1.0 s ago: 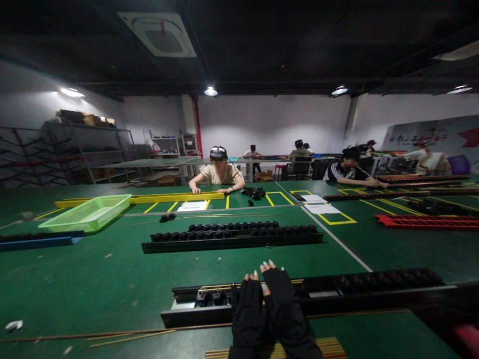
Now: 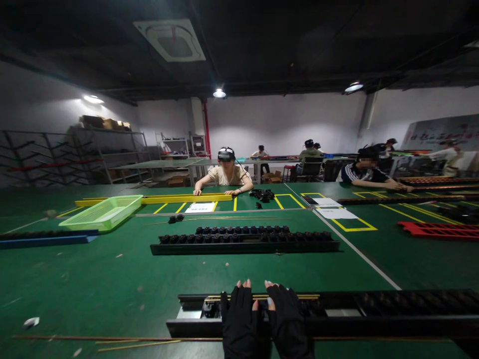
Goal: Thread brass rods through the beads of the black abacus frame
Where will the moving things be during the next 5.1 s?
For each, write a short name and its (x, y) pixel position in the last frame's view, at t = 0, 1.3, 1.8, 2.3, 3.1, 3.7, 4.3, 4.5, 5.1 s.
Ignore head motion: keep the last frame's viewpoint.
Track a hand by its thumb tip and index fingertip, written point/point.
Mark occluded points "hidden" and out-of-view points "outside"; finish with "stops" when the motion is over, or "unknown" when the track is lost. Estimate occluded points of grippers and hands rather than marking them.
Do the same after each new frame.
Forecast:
left hand: (248, 298)/(251, 281) (216, 298)/(213, 278) (220, 298)/(218, 278) (230, 300)/(230, 279) (253, 307)/(251, 284) (262, 306)/(262, 284) (265, 305)/(269, 285) stops

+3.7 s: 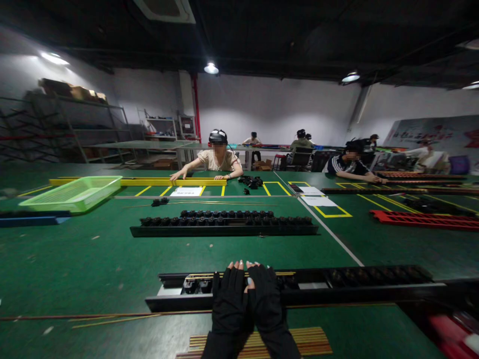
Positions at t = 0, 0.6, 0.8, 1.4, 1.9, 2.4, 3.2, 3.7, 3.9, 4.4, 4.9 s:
right hand: (252, 282)/(246, 268) (251, 282)/(246, 267) (248, 282)/(244, 264) (254, 280)/(250, 266) (264, 277)/(262, 263) (262, 276)/(265, 260) (270, 273)/(271, 261) (275, 270)/(281, 258) (274, 271)/(279, 260) (274, 272)/(279, 257) (269, 275)/(272, 261)

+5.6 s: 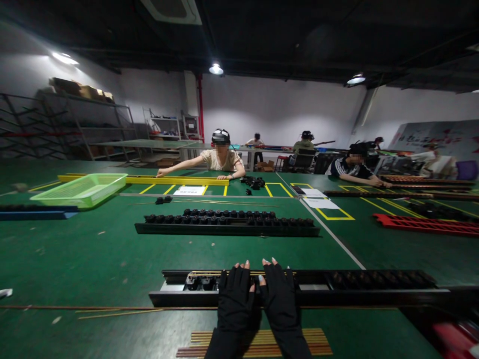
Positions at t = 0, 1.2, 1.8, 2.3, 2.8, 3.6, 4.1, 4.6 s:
left hand: (249, 283)/(250, 264) (245, 281)/(248, 263) (241, 284)/(250, 262) (238, 279)/(236, 258) (237, 282)/(238, 263) (227, 287)/(229, 270) (221, 281)/(226, 264) (211, 274)/(215, 267)
right hand: (263, 276)/(262, 263) (254, 278)/(254, 259) (243, 283)/(247, 268) (249, 279)/(246, 265) stops

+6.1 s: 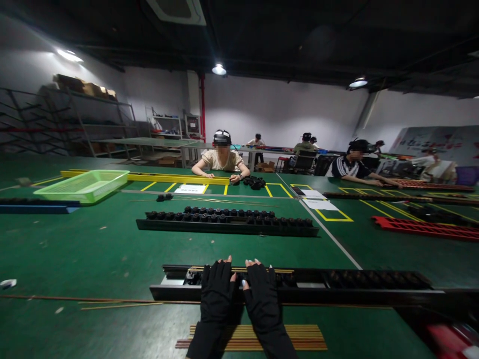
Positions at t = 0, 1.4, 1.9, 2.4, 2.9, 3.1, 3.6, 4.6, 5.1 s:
left hand: (228, 276)/(233, 259) (244, 279)/(249, 261) stops
right hand: (248, 278)/(246, 261) (253, 280)/(245, 264) (253, 275)/(255, 257) (256, 275)/(254, 261) (268, 271)/(268, 258) (270, 272)/(269, 257) (279, 269)/(280, 256) (292, 270)/(291, 263) (290, 269)/(291, 262)

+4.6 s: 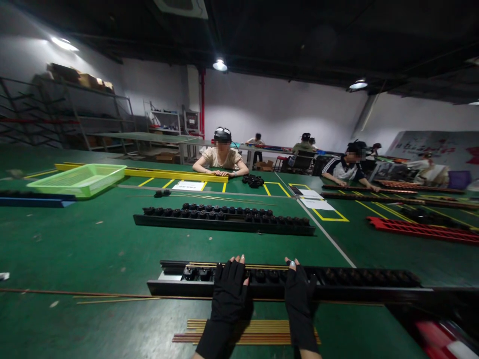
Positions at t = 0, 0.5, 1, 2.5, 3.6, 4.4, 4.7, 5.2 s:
left hand: (242, 276)/(245, 257) (244, 277)/(245, 258) (245, 277)/(245, 258) (242, 275)/(244, 258) (240, 278)/(245, 259) (230, 275)/(228, 253) (216, 271)/(216, 252) (206, 266)/(204, 249)
right hand: (289, 267)/(288, 261) (286, 266)/(287, 260) (278, 265)/(283, 252) (247, 272)/(251, 254) (233, 278)/(239, 256) (236, 276)/(240, 258) (242, 277)/(239, 258) (243, 276)/(238, 259)

